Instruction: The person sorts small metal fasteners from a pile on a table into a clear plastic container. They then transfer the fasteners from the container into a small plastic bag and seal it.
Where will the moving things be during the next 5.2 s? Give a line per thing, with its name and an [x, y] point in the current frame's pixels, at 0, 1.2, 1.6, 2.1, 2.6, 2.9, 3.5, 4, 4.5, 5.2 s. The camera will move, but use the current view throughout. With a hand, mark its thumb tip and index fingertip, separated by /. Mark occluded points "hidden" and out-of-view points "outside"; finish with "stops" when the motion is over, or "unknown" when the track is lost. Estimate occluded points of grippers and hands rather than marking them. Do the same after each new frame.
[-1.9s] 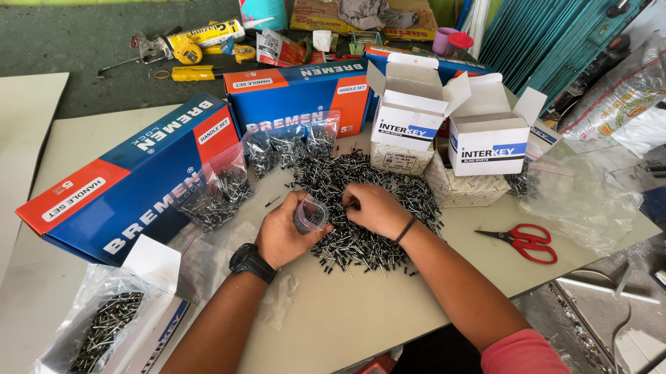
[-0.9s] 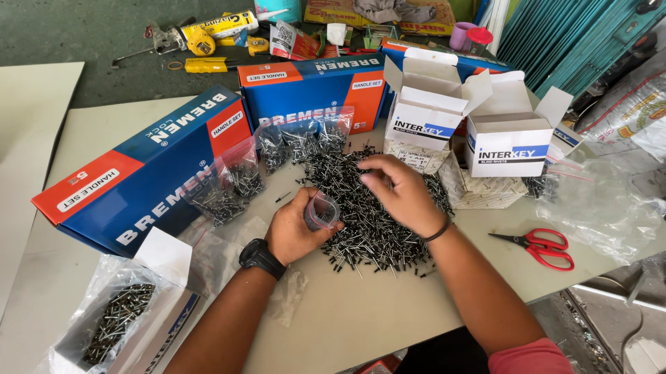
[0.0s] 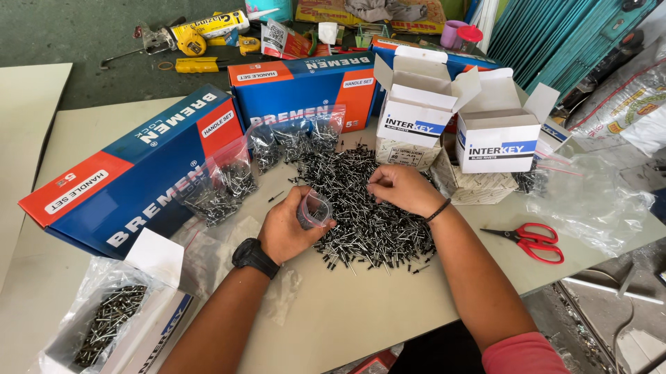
right hand: [372, 189]/[370, 188] [366, 206]/[366, 204] [363, 182]/[363, 177] [374, 206]/[372, 193] [386, 185]/[378, 185] [376, 175]/[371, 168] [379, 203]/[384, 190] [370, 176]/[365, 171] [369, 181]/[363, 174] [373, 185]/[366, 166]

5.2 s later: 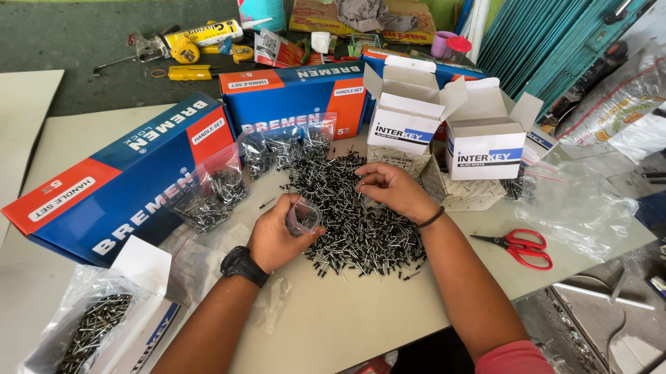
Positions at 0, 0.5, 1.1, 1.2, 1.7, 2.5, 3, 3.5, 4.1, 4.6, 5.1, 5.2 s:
black and silver blind rivet: hidden hidden hidden hidden hidden hidden hidden hidden hidden hidden [367, 167] [349, 178]
right hand: [363, 192]/[356, 173] [342, 184]/[332, 176] [360, 194]/[357, 193] [362, 193]/[357, 191] [315, 211]/[306, 206] [356, 189]/[350, 189] [325, 196]/[315, 189] [351, 202]/[345, 201] [320, 214]/[311, 201] [358, 203]/[356, 200] [374, 170]/[369, 161] [363, 179]/[356, 170]

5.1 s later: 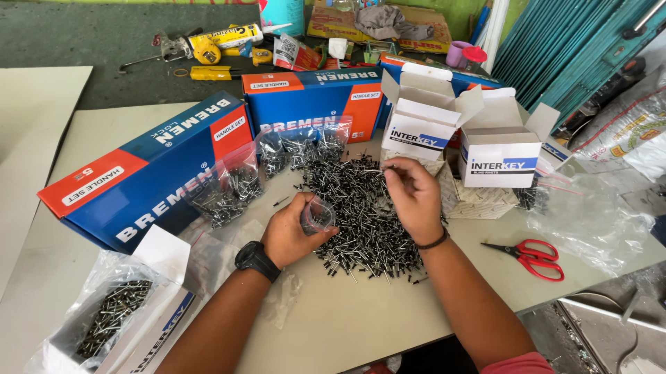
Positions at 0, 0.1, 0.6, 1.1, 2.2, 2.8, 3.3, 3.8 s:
black and silver blind rivet: [383, 169] [365, 180] hidden hidden hidden hidden hidden hidden
right hand: [390, 173]/[385, 164] [379, 180]/[372, 172] [372, 213]/[371, 210] [376, 207]/[374, 202] [362, 221]/[359, 217] [331, 210]/[331, 196] [362, 213]/[359, 212] [373, 183]/[372, 174]

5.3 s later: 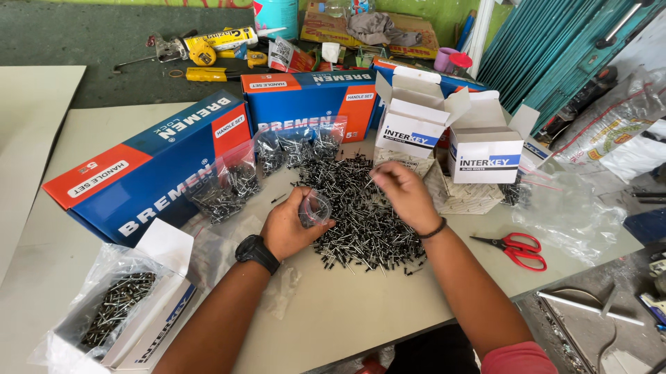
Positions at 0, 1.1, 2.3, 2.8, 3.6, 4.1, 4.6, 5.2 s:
small clear zip bag of rivets: [314, 210] [314, 209] [314, 209] [314, 210] [313, 210] [314, 210] [287, 194] [310, 175]
black and silver blind rivet: hidden hidden hidden hidden [362, 212] [368, 188] hidden hidden
left hand: [329, 225]/[312, 196] [328, 226]/[313, 196] [328, 226]/[312, 196] [328, 226]/[312, 196] [330, 226]/[312, 196] [329, 227]/[310, 198] [315, 203]/[279, 176] [317, 202]/[306, 184]
right hand: [376, 174]/[370, 174] [370, 218]/[370, 215] [367, 217]/[367, 207] [343, 189]/[334, 180] [364, 214]/[361, 209] [378, 189]/[374, 181] [296, 211]/[312, 197] [318, 152]/[318, 153]

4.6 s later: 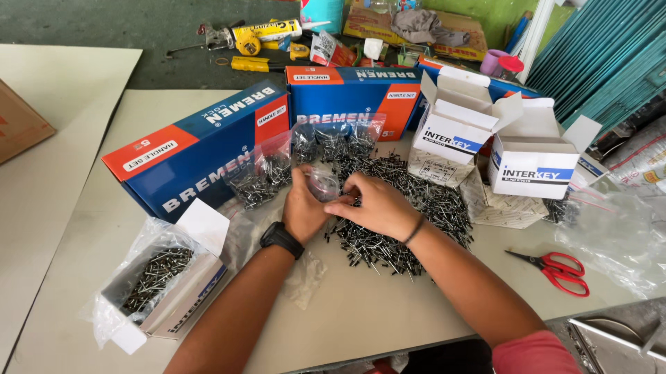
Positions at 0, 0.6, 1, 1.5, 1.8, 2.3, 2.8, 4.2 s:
small clear zip bag of rivets: [323, 187] [348, 170] [400, 116] [410, 122] [419, 138] [407, 123] [411, 129] [417, 161]
left hand: [349, 199]/[316, 168] [352, 198]/[342, 179] [403, 137]/[396, 117] [425, 178]/[409, 117] [423, 172]/[410, 122] [414, 170]/[408, 137] [423, 154]/[421, 122] [409, 146]/[409, 132]
right hand: [331, 205]/[346, 192] [360, 147]/[359, 149] [437, 110]/[426, 101] [407, 156]/[404, 120] [416, 164]/[413, 126] [417, 143]/[412, 120] [420, 137]/[418, 121] [443, 137]/[436, 132]

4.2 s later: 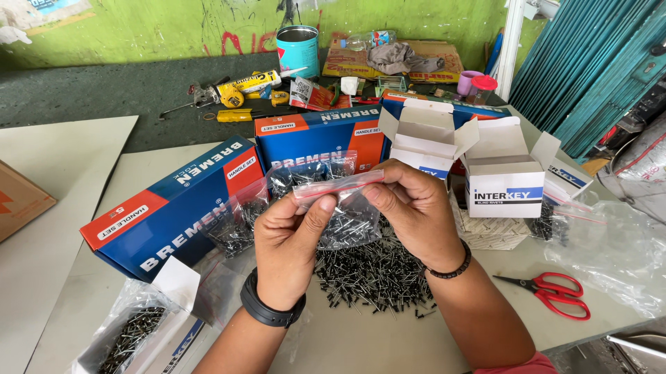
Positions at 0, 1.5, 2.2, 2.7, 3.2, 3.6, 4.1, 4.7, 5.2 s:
small clear zip bag of rivets: [343, 211] [349, 219] [363, 211] [350, 207] [349, 209] [326, 220] [326, 211] [334, 207] [323, 203]
left hand: [332, 198]/[332, 184] [342, 216]/[327, 193] [341, 205]/[337, 195] [331, 200]/[328, 192] [327, 201]/[325, 193] [324, 199]/[323, 195] [302, 182]/[313, 183] [342, 190]/[336, 183] [334, 187]/[328, 182]
right hand: [365, 186]/[359, 181] [368, 199]/[365, 198] [382, 179]/[379, 176] [371, 176]/[367, 174] [372, 180]/[369, 177] [345, 200]/[340, 191] [350, 191]/[348, 181] [350, 181]/[347, 173] [356, 174]/[350, 172]

